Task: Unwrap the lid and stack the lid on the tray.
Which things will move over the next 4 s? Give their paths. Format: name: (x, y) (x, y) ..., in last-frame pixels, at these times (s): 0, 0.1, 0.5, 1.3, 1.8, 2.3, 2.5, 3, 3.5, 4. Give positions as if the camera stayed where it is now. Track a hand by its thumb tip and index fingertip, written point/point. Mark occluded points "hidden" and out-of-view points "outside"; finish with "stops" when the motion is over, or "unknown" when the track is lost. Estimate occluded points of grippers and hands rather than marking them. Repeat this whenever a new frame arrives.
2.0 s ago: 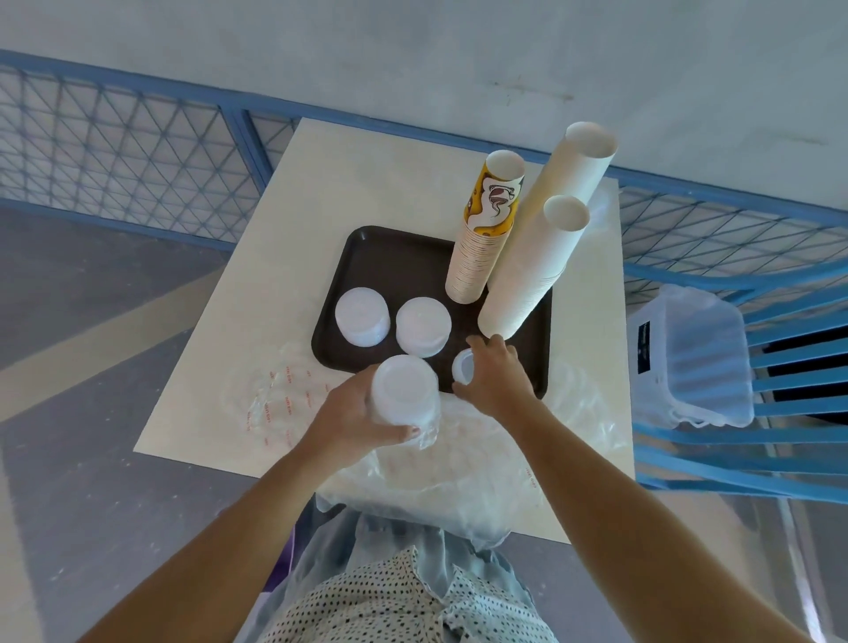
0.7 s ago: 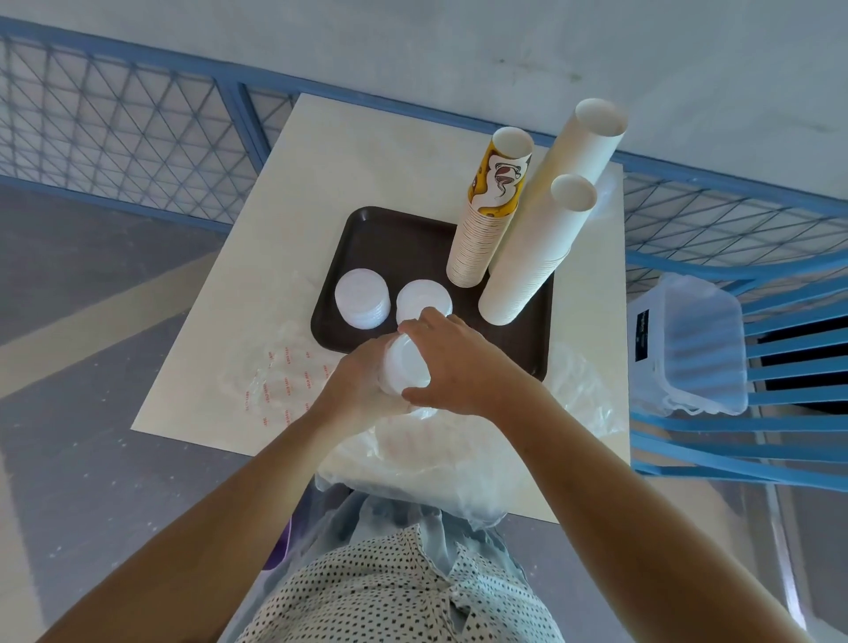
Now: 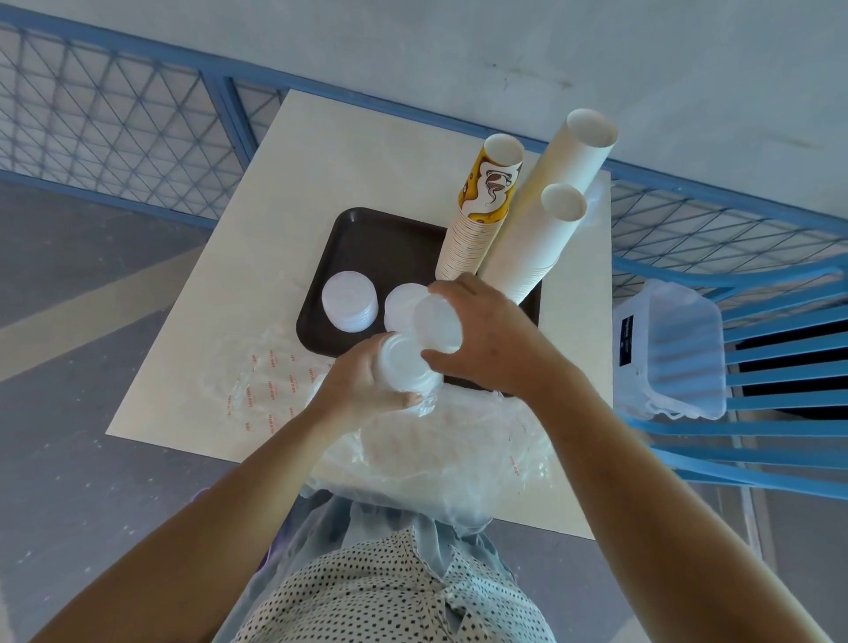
small stack of white lids: (439, 323) (465, 314) (461, 344) (450, 349) hidden hidden hidden hidden hidden (459, 353)
short stack of white lids: (403, 362) (397, 362) (389, 362) (387, 365) (394, 354) (399, 353) (400, 355) (415, 350) (432, 315) (472, 262)
stack of white lids: (409, 377) (402, 377) (394, 376) (391, 378) (394, 368) (393, 365) (393, 367) (405, 365) stops
clear plastic lid sleeve: (417, 394) (410, 393) (402, 393) (399, 394) (402, 389) (407, 390) (407, 392) (416, 392) (419, 380) (413, 379)
left hand: (424, 397)/(407, 341) (413, 398)/(401, 343) (405, 398)/(391, 339) (405, 400)/(390, 339) (416, 390)/(399, 337) (415, 392)/(397, 331) (415, 396)/(399, 336) (425, 394)/(415, 333) (428, 389)/(421, 335) (422, 403)/(414, 338)
right hand: (424, 353)/(432, 285) (450, 343)/(461, 279) (446, 361)/(469, 320) (436, 367)/(461, 322) (391, 375)/(387, 317) (395, 385)/(383, 317) (392, 385)/(384, 320) (404, 381)/(403, 310) (404, 334)/(433, 284) (444, 276)/(482, 236)

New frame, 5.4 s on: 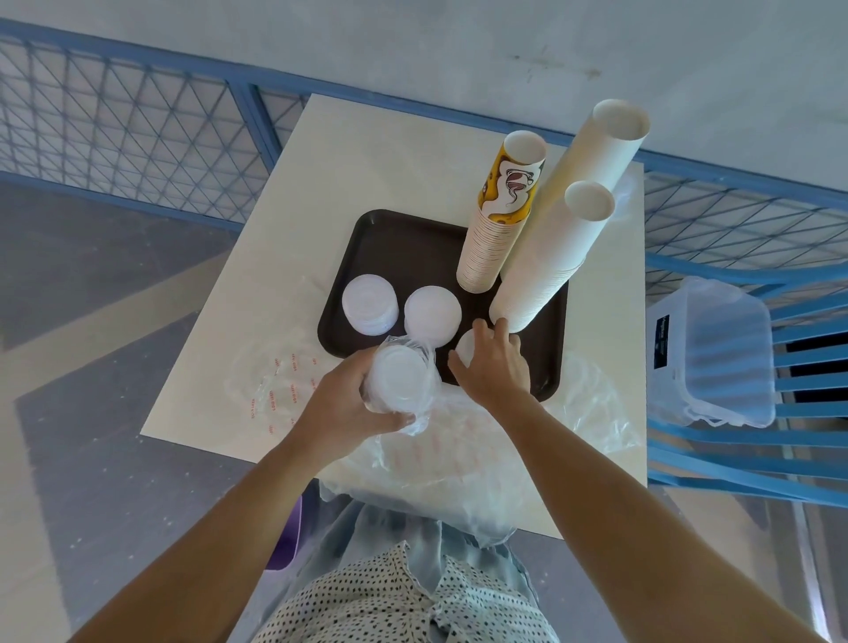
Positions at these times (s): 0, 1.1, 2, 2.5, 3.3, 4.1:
short stack of white lids: (476, 350) hidden hidden hidden hidden (467, 372)
stack of white lids: (401, 378) (426, 374) (426, 369) (427, 370) (407, 354) (414, 342)
clear plastic lid sleeve: (405, 388) (428, 379) (425, 374) (427, 377) (412, 366) (417, 363)
left hand: (416, 414)/(398, 350) (444, 415)/(435, 345) (419, 357)/(417, 328) (431, 360)/(425, 339) (405, 337)/(399, 307) (412, 321)/(410, 294)
right hand: (452, 353)/(479, 328) (431, 363)/(432, 345) (433, 372)/(438, 338) (441, 350)/(460, 330) (444, 352)/(447, 345) (451, 378)/(455, 370)

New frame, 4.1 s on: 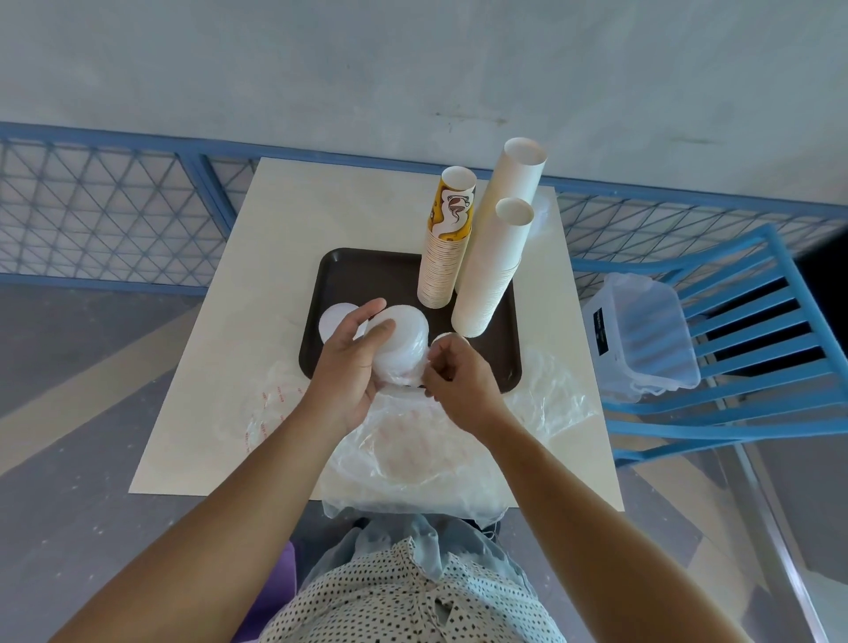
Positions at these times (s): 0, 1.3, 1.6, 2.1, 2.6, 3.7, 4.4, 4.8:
stack of white lids: (396, 342) (396, 343) (394, 340) (398, 341) (418, 327) (476, 323) (448, 352) (447, 351)
clear plastic lid sleeve: (401, 361) (385, 364) (379, 360) (379, 361) (399, 374) (376, 400) (387, 411) (390, 409)
left hand: (392, 324)/(387, 302) (383, 308)/(390, 318) (374, 321)/(371, 322) (369, 329)/(376, 325) (393, 338)/(407, 336) (387, 360)/(395, 365) (393, 370)/(396, 374) (392, 369)/(395, 373)
right hand: (431, 371)/(433, 363) (391, 371)/(400, 292) (389, 368)/(395, 301) (382, 369)/(394, 305) (395, 342)/(420, 294) (461, 356)/(475, 299) (439, 371)/(453, 323) (434, 367)/(445, 323)

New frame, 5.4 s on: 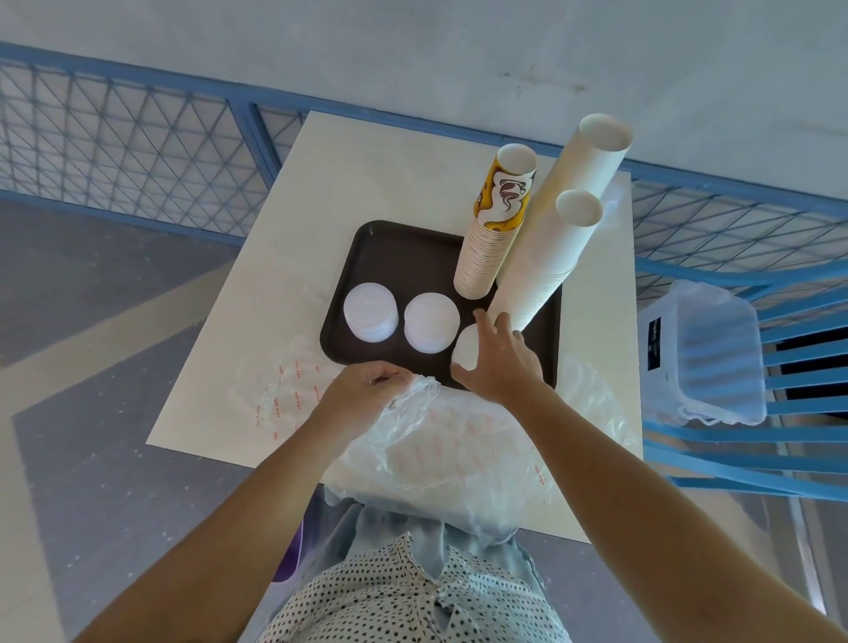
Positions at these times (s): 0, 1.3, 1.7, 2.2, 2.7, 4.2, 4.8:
clear plastic lid sleeve: (403, 412) (486, 413) (526, 422) (516, 429) (521, 421) (438, 434) (429, 427)
left hand: (409, 372)/(414, 374) (457, 364)/(468, 364) (529, 393)/(486, 356) (485, 376)/(480, 378) (474, 378)/(474, 377) (395, 417)/(381, 409) (427, 466)/(426, 421)
right hand: (452, 366)/(479, 312) (536, 349)/(515, 380) (584, 371)/(558, 405) (545, 379)/(530, 400) (553, 394)/(518, 389) (452, 484)/(451, 453) (430, 459)/(433, 421)

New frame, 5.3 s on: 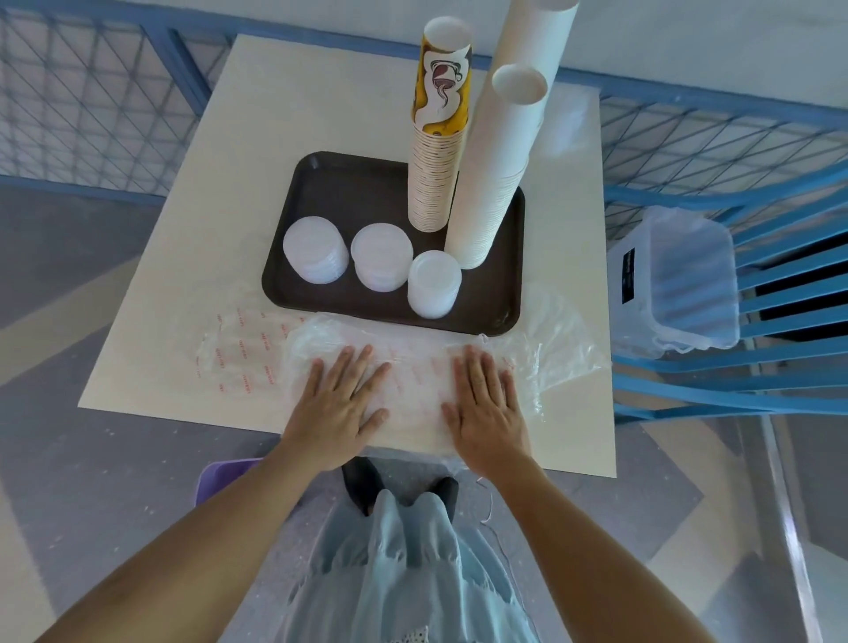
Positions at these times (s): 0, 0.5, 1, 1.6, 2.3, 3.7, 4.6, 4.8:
clear plastic lid sleeve: (408, 367) (387, 357) stops
plastic-wrapped stack of white lids: (564, 125) (564, 125) (564, 125) (564, 125) (566, 113) (567, 256) (530, 342) (503, 353)
left hand: (384, 408)/(380, 363) (395, 404)/(382, 351) (523, 302)/(515, 271) (634, 163)/(610, 138) (588, 165)/(563, 156) (599, 230)/(574, 241) (557, 404)/(557, 266) (523, 427)/(486, 267)
right hand: (450, 401)/(466, 356) (460, 409)/(458, 385) (554, 313)/(559, 286) (631, 191)/(656, 153) (558, 132)/(566, 93) (590, 297)/(573, 289) (548, 292)/(502, 321) (517, 316)/(508, 297)

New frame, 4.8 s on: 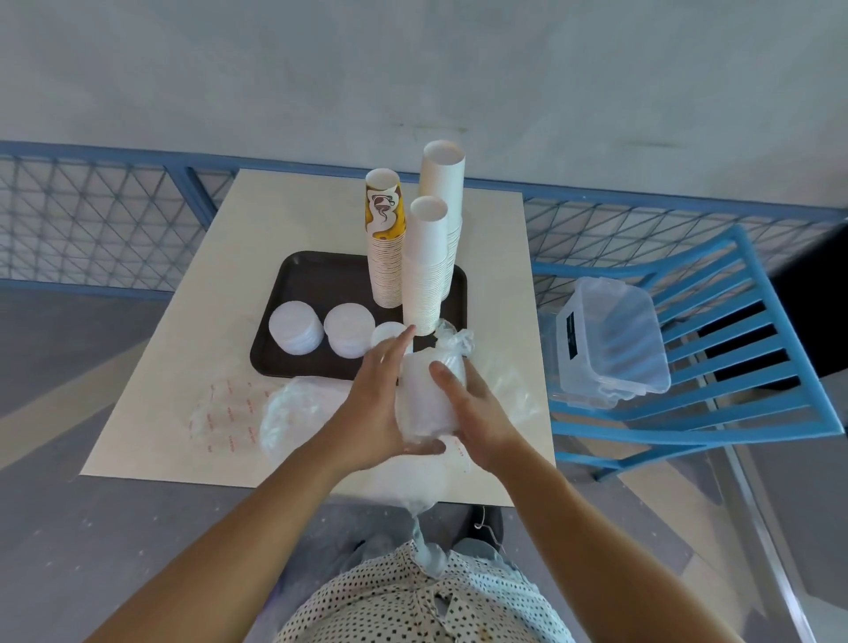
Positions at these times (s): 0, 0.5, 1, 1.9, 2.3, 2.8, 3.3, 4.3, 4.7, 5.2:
plastic-wrapped stack of white lids: (429, 391) (393, 404) (390, 427) stops
left hand: (446, 447)/(411, 329) (404, 434)/(380, 375) (380, 462)/(373, 406) (362, 448)/(363, 433) (363, 454)/(363, 434) (366, 444)/(365, 441) (366, 450)/(359, 459) (391, 462)/(385, 414) (395, 468)/(377, 429) (388, 472)/(376, 391)
right hand: (431, 361)/(431, 350) (379, 436)/(403, 402) (391, 460)/(408, 415) (429, 442)/(428, 447) (430, 449)/(425, 445) (432, 432)/(433, 438) (430, 438)/(430, 443) (397, 468)/(406, 415) (397, 469)/(406, 423) (407, 463)/(417, 393)

